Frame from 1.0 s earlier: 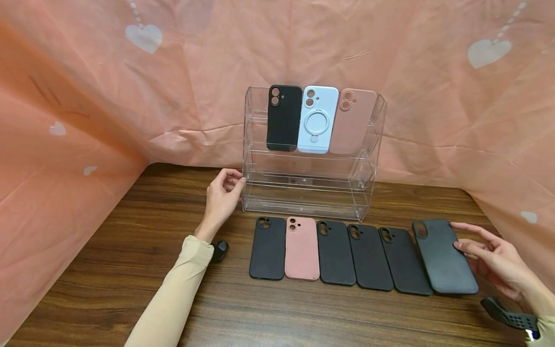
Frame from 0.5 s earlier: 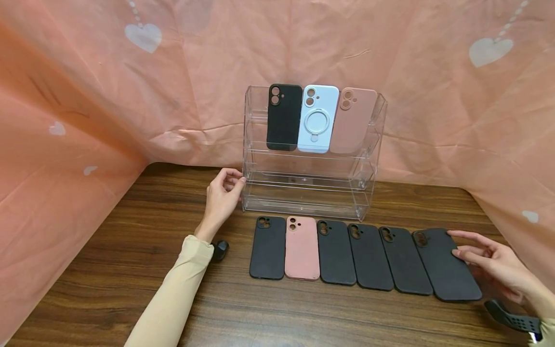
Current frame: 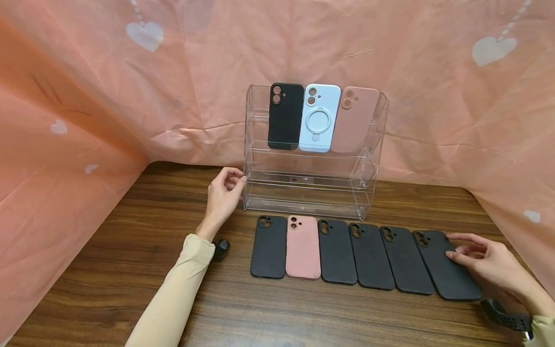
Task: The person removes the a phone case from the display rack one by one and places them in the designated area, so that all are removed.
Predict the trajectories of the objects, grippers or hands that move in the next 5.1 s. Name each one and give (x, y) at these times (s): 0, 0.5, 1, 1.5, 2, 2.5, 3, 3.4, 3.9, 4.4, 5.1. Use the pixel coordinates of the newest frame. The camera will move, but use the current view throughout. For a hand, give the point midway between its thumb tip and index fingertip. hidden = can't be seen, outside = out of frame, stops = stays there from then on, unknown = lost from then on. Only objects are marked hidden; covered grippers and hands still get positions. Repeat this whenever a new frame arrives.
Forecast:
left hand: (250, 176) (250, 177) (250, 177) (249, 177) (249, 177) (249, 177) (246, 163) (253, 139) (267, 118) (275, 109) (277, 106)
right hand: (451, 246) (452, 243) (445, 224) (420, 216) (397, 204) (388, 196) (379, 192) stops

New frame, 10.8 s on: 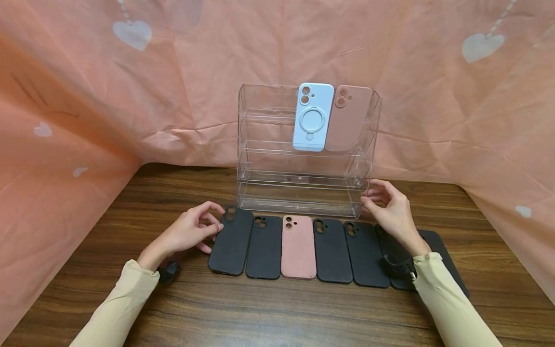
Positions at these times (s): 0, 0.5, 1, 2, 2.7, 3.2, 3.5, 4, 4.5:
left hand: (228, 221) (228, 227) (229, 230) (231, 224) (253, 200) (267, 182) (275, 170) (285, 152) (299, 134)

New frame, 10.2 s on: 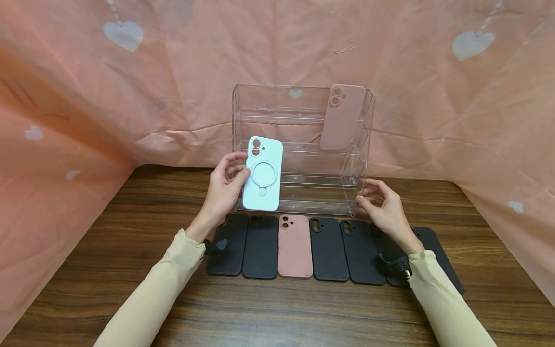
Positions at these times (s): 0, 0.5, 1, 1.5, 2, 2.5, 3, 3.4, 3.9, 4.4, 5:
light blue phone case with ring stand: (263, 173) (252, 181) (240, 189) (225, 199) (216, 202) (204, 207) (194, 219) (194, 223) (195, 228) (194, 231) (194, 234)
left hand: (253, 162) (243, 167) (230, 175) (216, 185) (208, 190) (195, 194) (187, 204) (188, 207) (191, 213) (191, 223) (191, 227)

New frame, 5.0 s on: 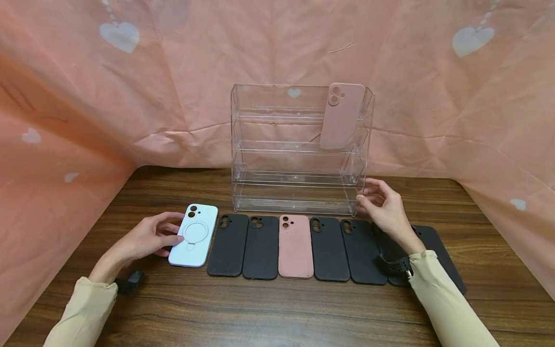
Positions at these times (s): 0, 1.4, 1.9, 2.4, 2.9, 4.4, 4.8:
light blue phone case with ring stand: (193, 235) (194, 239) (195, 241) (196, 248) stops
left hand: (191, 228) (192, 233) (192, 234) (196, 216) (211, 200) (259, 177) (270, 169)

